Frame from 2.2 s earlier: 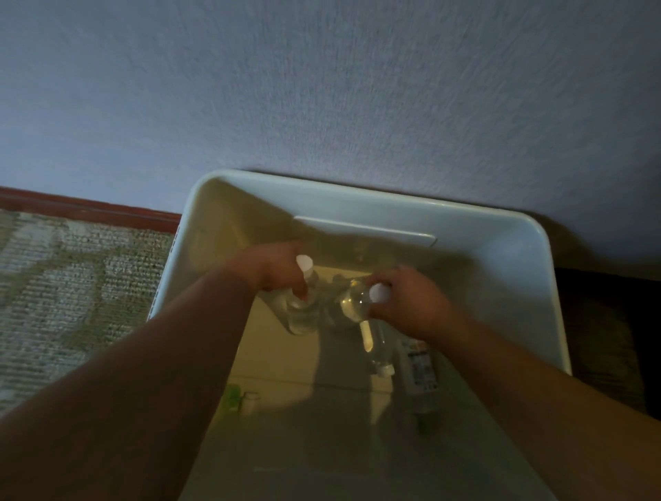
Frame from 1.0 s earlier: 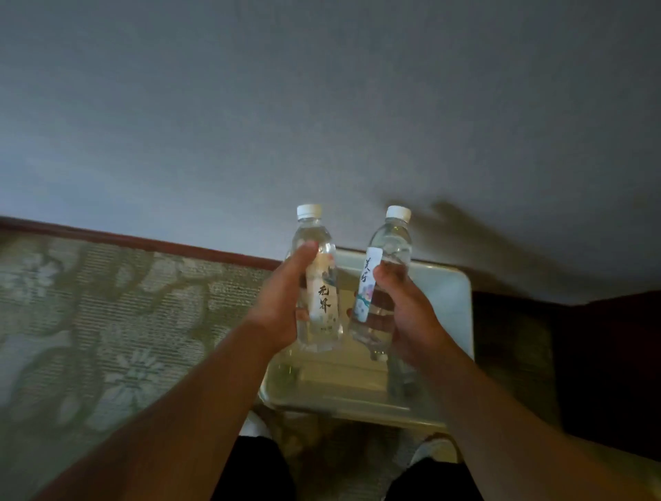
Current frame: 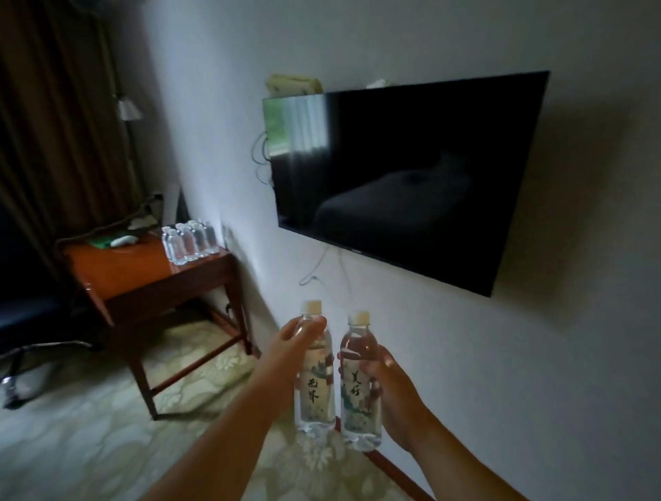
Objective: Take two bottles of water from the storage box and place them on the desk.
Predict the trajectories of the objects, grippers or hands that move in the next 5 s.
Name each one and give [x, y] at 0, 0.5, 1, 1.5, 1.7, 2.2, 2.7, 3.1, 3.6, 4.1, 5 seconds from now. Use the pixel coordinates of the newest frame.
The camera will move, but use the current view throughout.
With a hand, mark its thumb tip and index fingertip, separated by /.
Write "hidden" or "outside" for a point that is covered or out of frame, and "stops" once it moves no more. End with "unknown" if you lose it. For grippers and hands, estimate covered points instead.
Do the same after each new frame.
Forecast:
clear water bottle with white cap: [314, 372] [81, 287] [57, 246] [82, 226] [91, 220] [131, 229] [147, 235] [146, 233] [150, 237] [138, 220] hidden
clear water bottle with white cap: [359, 382] [89, 272] [68, 234] [77, 213] [87, 209] [129, 219] [142, 225] [143, 226] [140, 225] [140, 227] hidden
left hand: [327, 322]/[328, 326] [103, 258]/[108, 255] [74, 230]/[76, 229] [97, 220]/[97, 220] [107, 217]/[108, 216] [143, 233]/[144, 229] [155, 242]/[161, 237] [155, 243]/[161, 236] [152, 249]/[162, 243] [161, 234]/[159, 233] [199, 282]/[198, 289]
right hand: [357, 367]/[346, 352] [125, 271]/[131, 258] [92, 242]/[93, 233] [100, 226]/[104, 219] [112, 224]/[119, 216] [145, 240]/[155, 234] [155, 249]/[169, 244] [155, 250]/[169, 245] [149, 251]/[168, 246] [166, 251]/[172, 248] [155, 325]/[164, 323]

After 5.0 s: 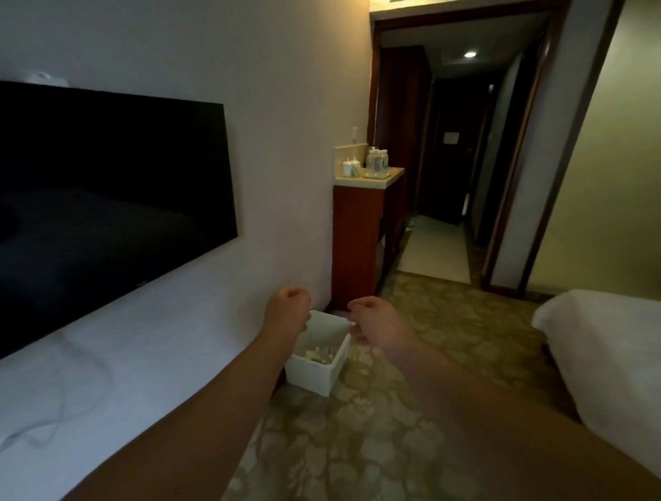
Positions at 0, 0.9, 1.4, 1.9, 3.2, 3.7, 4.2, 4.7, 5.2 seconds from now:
clear water bottle with white cap: hidden [317, 354] [317, 354] [317, 354] [318, 364] [308, 346] [297, 289] [296, 264] [279, 276]
clear water bottle with white cap: hidden [328, 349] [328, 349] [328, 349] [324, 348] [322, 334] [304, 285] [307, 248] [290, 250]
left hand: [302, 294]/[309, 294] [347, 224]/[351, 224] [326, 227]/[329, 225] [316, 266]/[318, 262] [320, 370]/[314, 359] [313, 339]/[308, 344] [301, 280]/[295, 287] [300, 251]/[289, 260] [292, 253]/[266, 268]
right hand: [353, 307]/[346, 308] [376, 225]/[372, 227] [346, 224]/[344, 225] [322, 264]/[320, 264] [326, 353]/[321, 348] [319, 330]/[319, 335] [302, 278]/[298, 288] [301, 242]/[294, 251] [280, 241]/[262, 252]

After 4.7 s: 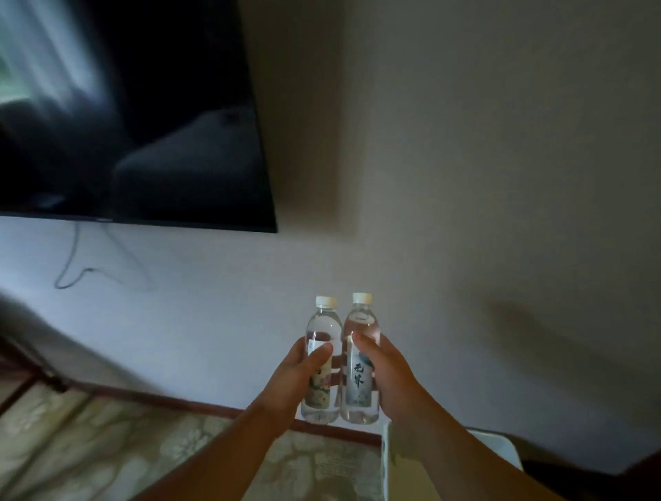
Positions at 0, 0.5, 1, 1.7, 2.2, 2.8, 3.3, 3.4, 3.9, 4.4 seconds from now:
clear water bottle with white cap: [322, 362] outside outside outside outside outside outside stops
clear water bottle with white cap: [360, 359] outside outside outside outside outside outside outside outside outside
left hand: [331, 348]/[330, 340] outside outside outside outside outside outside outside outside outside
right hand: [348, 335]/[343, 335] outside outside outside outside outside outside outside outside outside

